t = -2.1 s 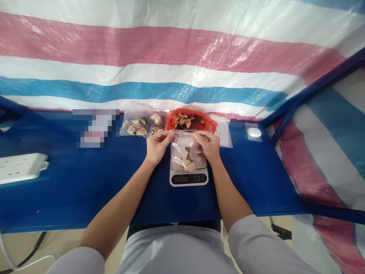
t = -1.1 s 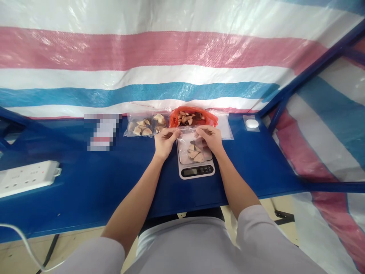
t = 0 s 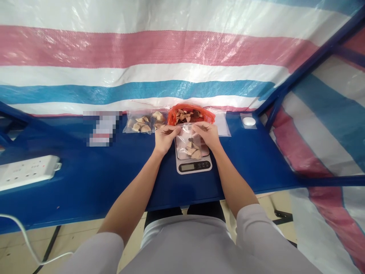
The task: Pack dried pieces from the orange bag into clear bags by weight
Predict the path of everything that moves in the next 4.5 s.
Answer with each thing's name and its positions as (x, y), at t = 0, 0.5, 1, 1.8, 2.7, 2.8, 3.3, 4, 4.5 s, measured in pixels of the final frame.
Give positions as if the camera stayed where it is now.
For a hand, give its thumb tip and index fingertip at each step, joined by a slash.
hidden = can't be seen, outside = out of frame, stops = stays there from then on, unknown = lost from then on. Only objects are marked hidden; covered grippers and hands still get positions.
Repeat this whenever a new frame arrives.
left hand: (181, 128)/(180, 130) (185, 130)/(183, 131) (186, 131)/(184, 130) (185, 131)/(184, 131) (187, 133)/(185, 132) (187, 133)/(185, 132) (184, 130)/(182, 130) stops

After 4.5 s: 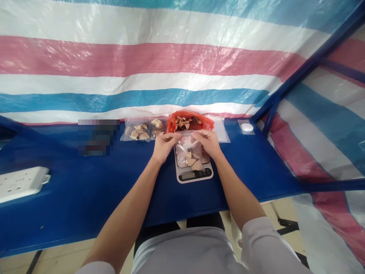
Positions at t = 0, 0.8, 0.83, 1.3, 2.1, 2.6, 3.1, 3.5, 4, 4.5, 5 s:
clear zip bag filled with dried pieces: (189, 153) (182, 147) (181, 147) (158, 128) stops
left hand: (183, 136)/(182, 138) (173, 128)/(174, 137) (172, 127)/(172, 137) (134, 112)/(139, 115) (142, 136)/(146, 129) (144, 136)/(147, 127) (145, 136)/(147, 127) (159, 147)/(161, 138) (165, 154)/(165, 142) stops
right hand: (192, 134)/(191, 137) (188, 136)/(187, 135) (187, 137)/(186, 136) (156, 121)/(159, 124) (162, 121)/(161, 115) (151, 133)/(150, 127) (157, 132)/(154, 126) (202, 134)/(197, 128) (210, 141)/(207, 134) (211, 140)/(208, 137) (212, 139)/(208, 138)

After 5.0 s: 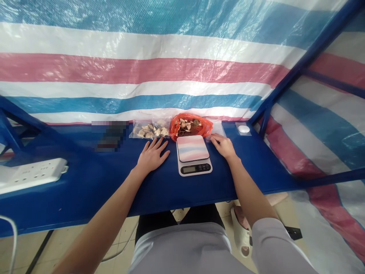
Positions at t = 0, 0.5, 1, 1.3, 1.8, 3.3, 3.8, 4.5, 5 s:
clear zip bag: (217, 131) (216, 132) (205, 132) (193, 140) (178, 135) (172, 145) (175, 143) (180, 141) (183, 141)
left hand: (168, 151)/(168, 141) (168, 150)/(168, 144) (185, 133)/(185, 130) (188, 134)/(188, 129) (169, 129)/(167, 123) (176, 130)/(176, 137) (182, 136)/(180, 143) (178, 138)/(174, 143) (182, 142)/(176, 126)
right hand: (212, 138)/(208, 137) (220, 130)/(217, 131) (207, 120)/(205, 123) (198, 119)/(197, 122) (192, 130)/(188, 133) (179, 138)/(178, 137) (182, 138)/(179, 140) (188, 135)/(187, 136) (188, 135)/(186, 138)

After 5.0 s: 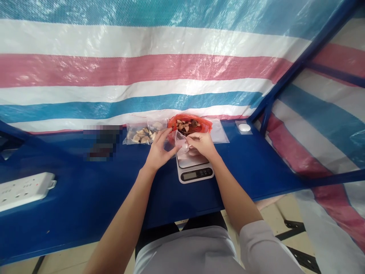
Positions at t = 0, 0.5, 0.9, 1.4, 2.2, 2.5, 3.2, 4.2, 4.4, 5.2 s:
clear zip bag: (181, 145) (178, 144) (179, 144) (179, 146) (179, 145) (180, 143) (178, 144) (172, 137) stops
left hand: (181, 146)/(174, 130) (183, 150)/(175, 128) (185, 150)/(177, 130) (184, 151)/(179, 130) (188, 151)/(180, 128) (187, 147)/(182, 131) (187, 148)/(181, 131) (179, 137)/(174, 125) stops
right hand: (187, 139)/(185, 141) (183, 140)/(182, 141) (188, 135)/(185, 135) (180, 144)/(177, 144) (179, 141)/(178, 140) (183, 137)/(181, 135) (183, 138)/(181, 140) (184, 132)/(182, 128) stops

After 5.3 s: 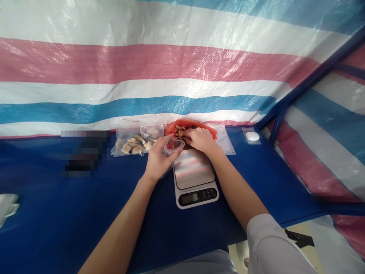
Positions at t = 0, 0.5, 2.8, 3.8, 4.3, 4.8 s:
clear zip bag: (172, 151) (172, 151) (170, 158) (162, 154) (159, 154) (159, 154)
left hand: (182, 148)/(175, 135) (181, 149)/(175, 136) (182, 155)/(178, 142) (170, 150)/(161, 133) (168, 148)/(159, 133) (167, 148)/(159, 133)
right hand: (186, 138)/(184, 138) (185, 140)/(182, 138) (178, 153)/(170, 150) (176, 144)/(175, 143) (169, 147)/(171, 145) (178, 144)/(176, 145)

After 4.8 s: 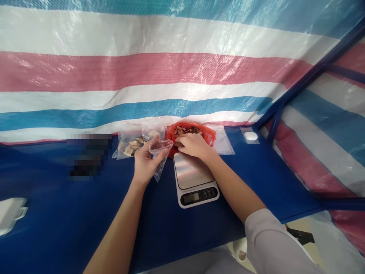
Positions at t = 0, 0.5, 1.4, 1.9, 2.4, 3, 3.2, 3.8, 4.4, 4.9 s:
clear zip bag: (161, 156) (161, 157) (167, 158) (168, 163) (168, 163) (167, 160) (163, 157) stops
pale dried pieces: hidden hidden (181, 137) (172, 151) (170, 154) (168, 151) (161, 149) stops
left hand: (168, 150)/(160, 136) (170, 151)/(161, 136) (175, 155)/(168, 139) (180, 160)/(175, 142) (180, 159)/(175, 141) (177, 155)/(171, 145) (172, 152)/(167, 143) (173, 152)/(167, 142) (175, 153)/(171, 145) (175, 153)/(170, 144)
right hand: (179, 146)/(177, 146) (179, 144)/(178, 145) (184, 139)/(179, 136) (175, 155)/(169, 151) (174, 157)/(167, 156) (181, 147)/(173, 142) (188, 141)/(182, 139) (182, 148)/(179, 144) (179, 146)/(176, 144) (181, 142)/(179, 140)

